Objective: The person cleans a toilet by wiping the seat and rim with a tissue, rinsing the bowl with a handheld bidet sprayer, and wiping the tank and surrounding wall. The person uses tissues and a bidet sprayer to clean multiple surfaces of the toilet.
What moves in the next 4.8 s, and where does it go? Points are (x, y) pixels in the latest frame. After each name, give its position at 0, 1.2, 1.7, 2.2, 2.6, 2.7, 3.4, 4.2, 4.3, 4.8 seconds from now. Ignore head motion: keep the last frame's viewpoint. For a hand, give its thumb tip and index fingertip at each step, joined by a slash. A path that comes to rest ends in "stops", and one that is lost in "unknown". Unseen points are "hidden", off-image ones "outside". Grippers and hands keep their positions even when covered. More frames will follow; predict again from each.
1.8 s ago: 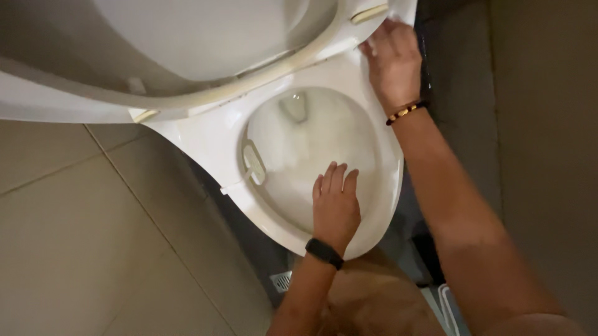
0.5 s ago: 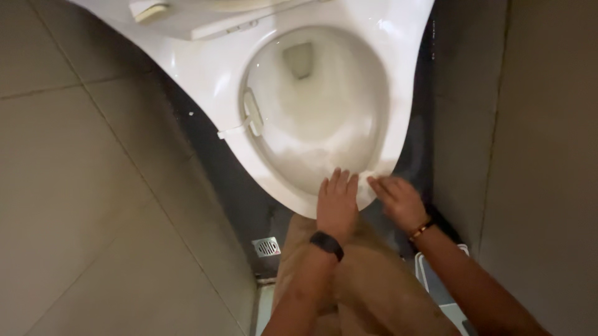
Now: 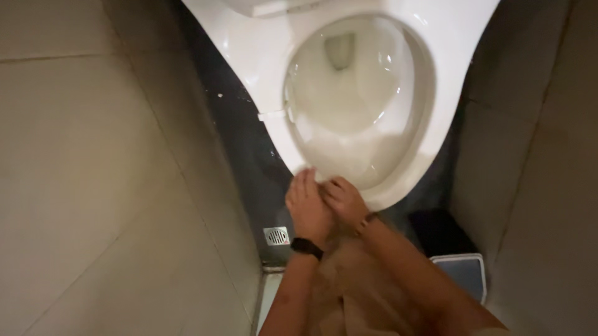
white tissue: (321, 179) (228, 93) outside outside (545, 165) (494, 188) (432, 175) (377, 35) (347, 30) outside
white toilet seat ring: outside outside outside outside (378, 126) (364, 142) (351, 124) (357, 117) stops
left hand: (320, 190)/(310, 166) (237, 154)/(215, 127) outside outside (290, 264)/(273, 218) (304, 254)/(280, 222) (325, 191)/(295, 189) (326, 182)/(280, 159) (325, 180)/(280, 159) (318, 171)/(277, 144)
right hand: (324, 199)/(317, 186) (253, 95)/(229, 86) outside outside (526, 175)/(500, 144) (493, 189)/(470, 171) (426, 181)/(437, 179) (378, 50)/(369, 35) (334, 53)/(325, 43) (370, 192)/(354, 182)

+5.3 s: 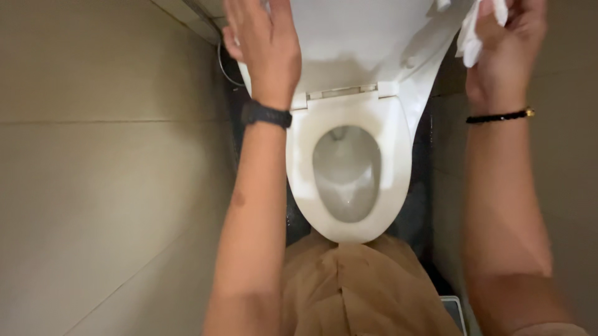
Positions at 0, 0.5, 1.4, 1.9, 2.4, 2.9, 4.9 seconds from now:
white tissue: (477, 33) (467, 226) (396, 238) (402, 235) (409, 201) (357, 153) (389, 96)
white toilet lid: (355, 37) (363, 208) (353, 175) (387, 142) stops
left hand: (284, 2)/outside (316, 240)/(336, 226) (332, 234)/(358, 234) (321, 240)/(332, 220) (327, 235)/(329, 220) (305, 199)/(310, 183) outside
right hand: (480, 16)/outside (463, 196)/(444, 195) (399, 224)/(407, 208) (408, 220)/(408, 216) (412, 190)/(412, 185) (356, 156)/(363, 134) (394, 105)/(388, 94)

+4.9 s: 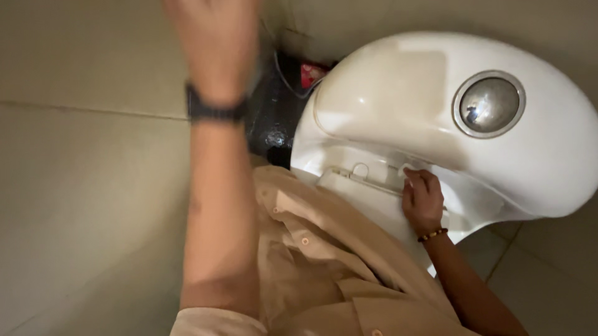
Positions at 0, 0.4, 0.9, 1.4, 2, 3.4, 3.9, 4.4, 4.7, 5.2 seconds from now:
white tissue: (406, 172) (432, 182) (415, 186) (395, 194) (399, 189) (275, 137) (262, 146) (274, 142) (385, 201) (402, 206)
left hand: (287, 2)/outside (376, 224)/(366, 185) (379, 223)/(371, 200) (375, 222)/(367, 198) (374, 217)/(365, 196) outside unknown
right hand: (408, 181)/(406, 169) (430, 180)/(434, 172) (417, 189)/(418, 178) (399, 198)/(396, 187) (394, 199)/(392, 189) (270, 135)/(262, 122) (258, 145)/(250, 133) (275, 149)/(271, 131) (379, 203)/(380, 191) (398, 203)/(400, 201)

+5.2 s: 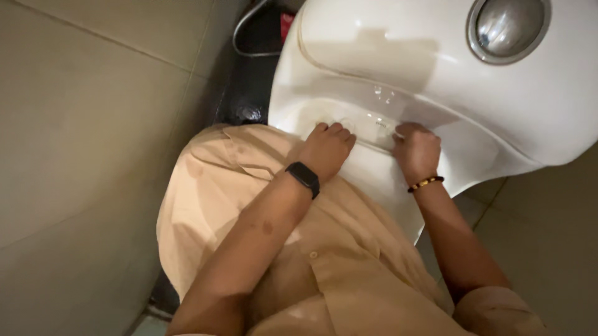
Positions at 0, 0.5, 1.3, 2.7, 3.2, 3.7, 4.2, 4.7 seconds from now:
white tissue: (396, 134) hidden hidden hidden hidden hidden (330, 144) (321, 138)
left hand: (343, 147)/(349, 141) (347, 147)/(348, 147) (340, 148)/(341, 146) (324, 147)/(332, 132) (323, 149)/(327, 140) (321, 148)/(328, 130) (303, 146)/(306, 129) (299, 145)/(301, 129)
right hand: (392, 132)/(394, 129) (380, 137)/(379, 138) (365, 138)/(365, 137) (372, 145)/(369, 141) (355, 141)/(352, 136) (354, 139)/(348, 135) (333, 143)/(329, 140) (327, 137)/(325, 135)

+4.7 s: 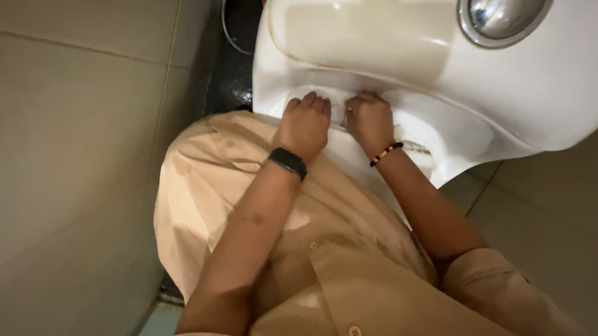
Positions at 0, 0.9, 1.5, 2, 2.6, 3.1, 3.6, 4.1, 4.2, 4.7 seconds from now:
white tissue: (344, 114) (305, 95) hidden hidden hidden (308, 89) hidden hidden hidden hidden
left hand: (321, 118)/(325, 102) (272, 112)/(274, 106) (273, 121)/(276, 100) (272, 111)/(274, 96) (282, 113)/(283, 103) (289, 112)/(294, 90) (294, 109)/(298, 88) (292, 111)/(292, 103) (290, 110)/(290, 104) (285, 108)/(286, 108)
right hand: (351, 113)/(349, 111) (314, 109)/(307, 97) (309, 102)/(303, 99) (300, 95)/(300, 95) (296, 99)/(298, 100) (316, 99)/(311, 94) (311, 108)/(304, 99) (309, 106)/(300, 102) (316, 109)/(310, 104) (316, 103)/(313, 102)

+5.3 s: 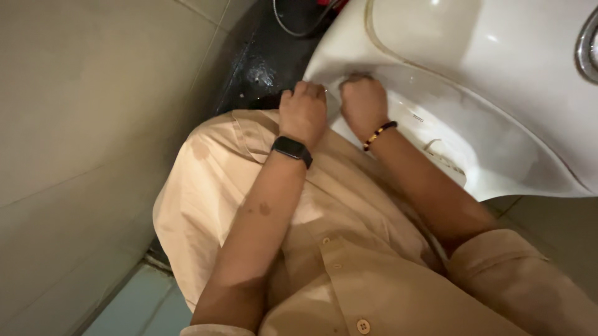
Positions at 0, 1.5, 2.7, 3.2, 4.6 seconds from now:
left hand: (317, 102)/(319, 95) (327, 106)/(341, 90) (312, 116)/(327, 98) (311, 118)/(324, 101) (314, 124)/(330, 109)
right hand: (346, 95)/(344, 94) (386, 113)/(378, 107) (382, 116)/(379, 115) (410, 125)/(408, 123) (388, 127)/(382, 122)

